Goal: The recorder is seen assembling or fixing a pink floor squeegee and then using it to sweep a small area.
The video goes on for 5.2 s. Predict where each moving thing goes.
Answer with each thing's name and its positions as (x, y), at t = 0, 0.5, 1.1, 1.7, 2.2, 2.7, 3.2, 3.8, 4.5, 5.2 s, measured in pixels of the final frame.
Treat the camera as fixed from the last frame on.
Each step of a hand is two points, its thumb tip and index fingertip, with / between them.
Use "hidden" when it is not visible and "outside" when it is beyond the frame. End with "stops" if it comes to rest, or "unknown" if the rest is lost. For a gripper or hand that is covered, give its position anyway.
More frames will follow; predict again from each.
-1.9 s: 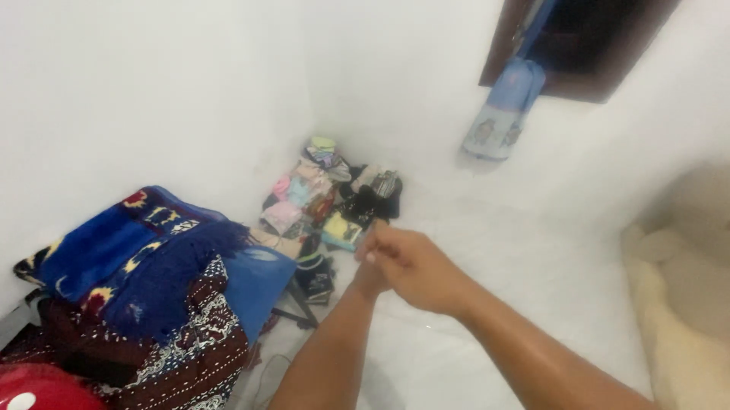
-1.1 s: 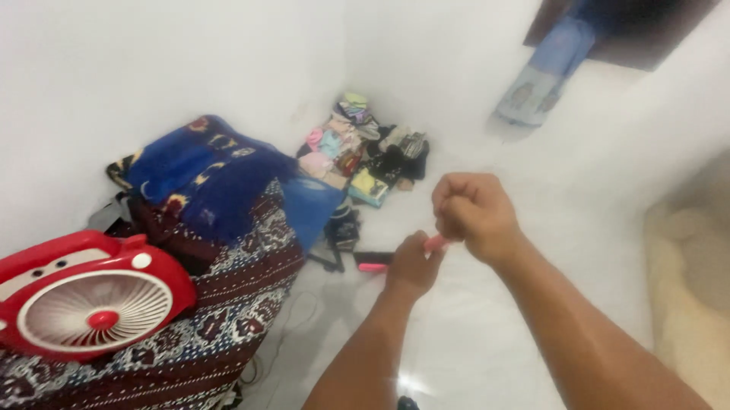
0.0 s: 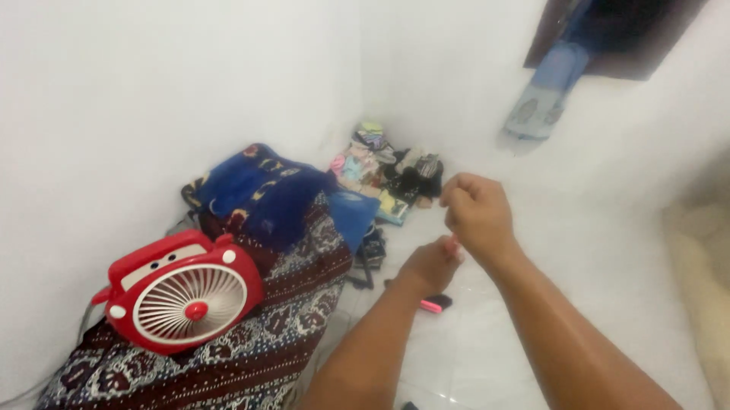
pink floor squeegee: (451, 247) (479, 237) (523, 201) (525, 180) (496, 180) (489, 195) (451, 222) (370, 277) (360, 266) (326, 300)
left hand: (461, 254)/(453, 250) (480, 251)/(468, 248) (516, 221)/(505, 218) (518, 199)/(508, 197) (494, 199)/(484, 198) (488, 211)/(477, 211) (450, 238)/(445, 234) (384, 253)/(387, 242) (391, 251)/(392, 226) (361, 277)/(360, 259)
right hand: (454, 194)/(444, 205) (504, 171)/(495, 180) (565, 143)/(556, 149) (564, 119)/(555, 124) (524, 119)/(516, 125) (514, 133)/(506, 139) (473, 148)/(459, 155) (340, 179)/(325, 184) (345, 235)/(337, 237) (320, 290)/(309, 292)

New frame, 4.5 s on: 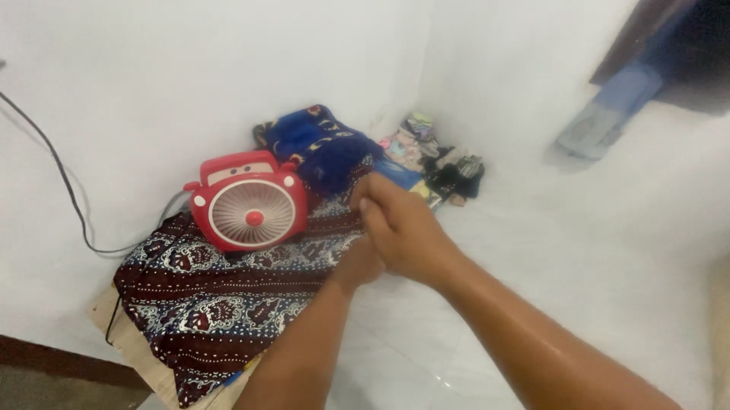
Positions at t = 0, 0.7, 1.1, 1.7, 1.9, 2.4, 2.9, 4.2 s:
pink floor squeegee: (371, 241) (335, 266) (355, 272) (393, 250) (406, 248) (405, 235) (364, 275) (425, 277)
left hand: (402, 240)/(408, 219) (370, 259)/(373, 243) (372, 267)/(373, 257) (401, 258)/(392, 255) (414, 261)/(407, 255) (412, 242)/(404, 242) (382, 278)/(381, 271) (426, 287)/(413, 284)
right hand: (363, 203)/(356, 204) (332, 247)/(323, 247) (359, 267)/(351, 268) (405, 217)/(398, 229) (409, 197)/(405, 213) (419, 193)/(411, 210) (381, 265)/(376, 274) (438, 235)/(437, 252)

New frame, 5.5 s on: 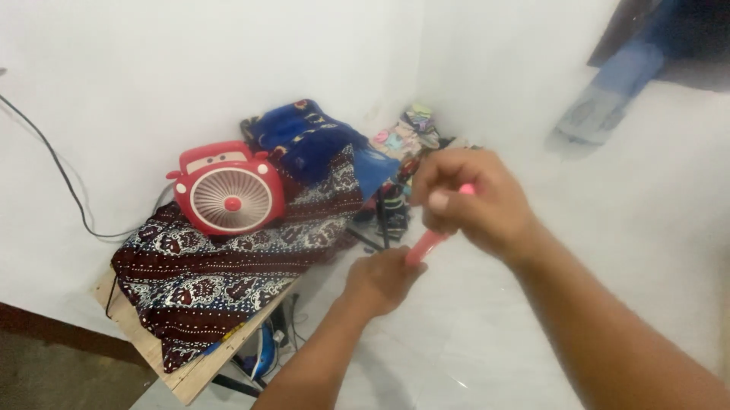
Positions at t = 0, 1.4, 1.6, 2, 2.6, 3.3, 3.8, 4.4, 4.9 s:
pink floor squeegee: (417, 251) (457, 282) (417, 279) (444, 318) (485, 298) (457, 306) (502, 337) (491, 343) (459, 378)
left hand: (423, 265)/(409, 269) (449, 298)/(447, 288) (437, 316)/(440, 295) (452, 317)/(441, 326) (494, 302)/(477, 307) (497, 331)/(502, 318) (504, 335)/(487, 349) (534, 345)/(539, 350) (490, 348)/(502, 338)
right hand: (435, 201)/(425, 206) (493, 252)/(489, 282) (454, 286)/(456, 308) (453, 263)/(460, 291) (511, 243)/(509, 271) (503, 290)/(500, 312) (541, 256)/(528, 290) (479, 335)/(492, 351) (444, 303)/(452, 332)

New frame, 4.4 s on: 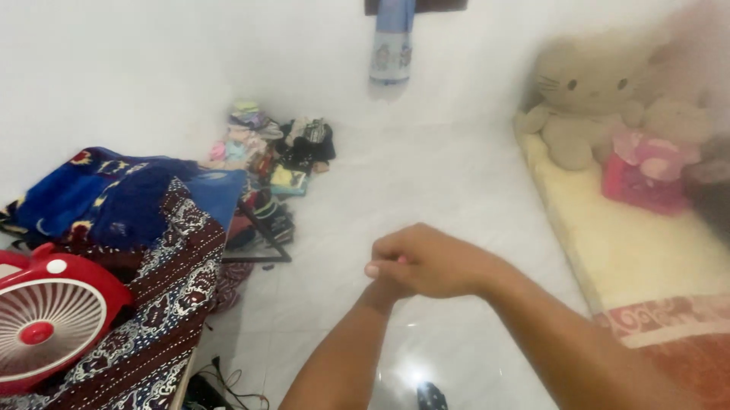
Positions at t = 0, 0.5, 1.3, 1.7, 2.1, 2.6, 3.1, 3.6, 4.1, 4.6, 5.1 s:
pink floor squeegee: (399, 264) (383, 312) (335, 242) (297, 260) (304, 254) (370, 253) (375, 317) (354, 397) outside outside outside
left hand: (436, 242)/(442, 242) (400, 269)/(406, 254) (349, 249)/(345, 232) (317, 269)/(305, 259) (325, 265)/(309, 253) (373, 257)/(363, 259) (377, 307)/(365, 303) (359, 371)/(347, 370) outside outside outside
right hand: (372, 269)/(391, 273) (322, 265)/(346, 283) (261, 297)/(288, 284) (299, 205)/(310, 241) (300, 202)/(318, 234) (360, 179)/(379, 216) (383, 270)/(403, 317) (358, 402)/outside outside outside outside

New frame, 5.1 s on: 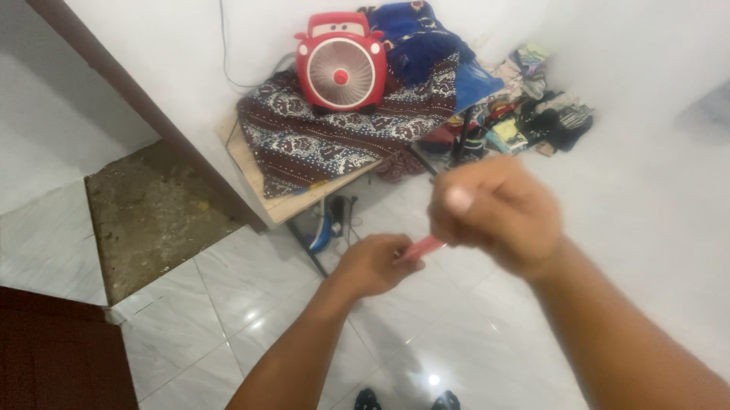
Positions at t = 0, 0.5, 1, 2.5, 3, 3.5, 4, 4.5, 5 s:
pink floor squeegee: (416, 249) (425, 237) (389, 248) (403, 244) (429, 257) (447, 235) (443, 241) (462, 241) (435, 239)
left hand: (422, 264)/(412, 261) (434, 242)/(433, 240) (395, 259)/(390, 254) (407, 257)/(399, 250) (436, 270)/(431, 260) (449, 247)/(441, 243) (439, 259)/(436, 252) (458, 258)/(458, 253) (426, 253)/(425, 252)
right hand: (457, 193)/(461, 240) (460, 182)/(451, 229) (417, 210)/(419, 249) (456, 206)/(456, 244) (449, 195)/(462, 243) (534, 120)/(495, 180) (578, 88)/(521, 156) (555, 118)/(519, 171) (539, 119)/(517, 171)

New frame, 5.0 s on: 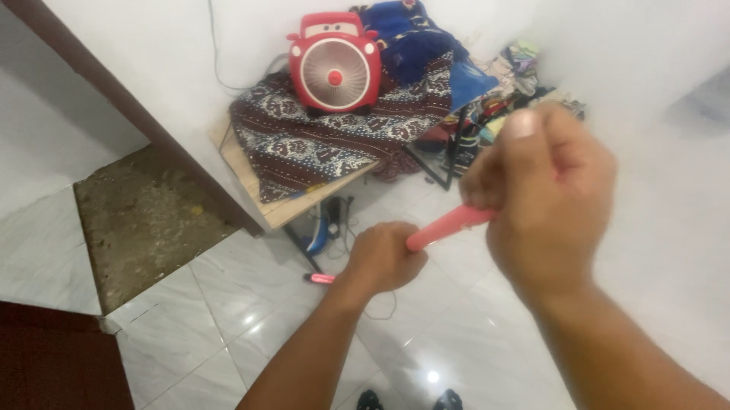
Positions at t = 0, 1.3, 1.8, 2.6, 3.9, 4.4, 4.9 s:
pink floor squeegee: (424, 237) (439, 241) (420, 220) (387, 237) (500, 184) (591, 197) (569, 225)
left hand: (416, 251)/(415, 250) (438, 259)/(431, 258) (419, 219)/(412, 223) (397, 234)/(385, 242) (516, 205)/(514, 204) (590, 202)/(568, 209) (594, 230)/(599, 225)
right hand: (522, 114)/(503, 166) (521, 70)/(514, 122) (491, 148)/(489, 198) (404, 245)/(410, 266) (537, 169)/(536, 187) (700, 79)/(663, 129) (603, 202)/(607, 215)

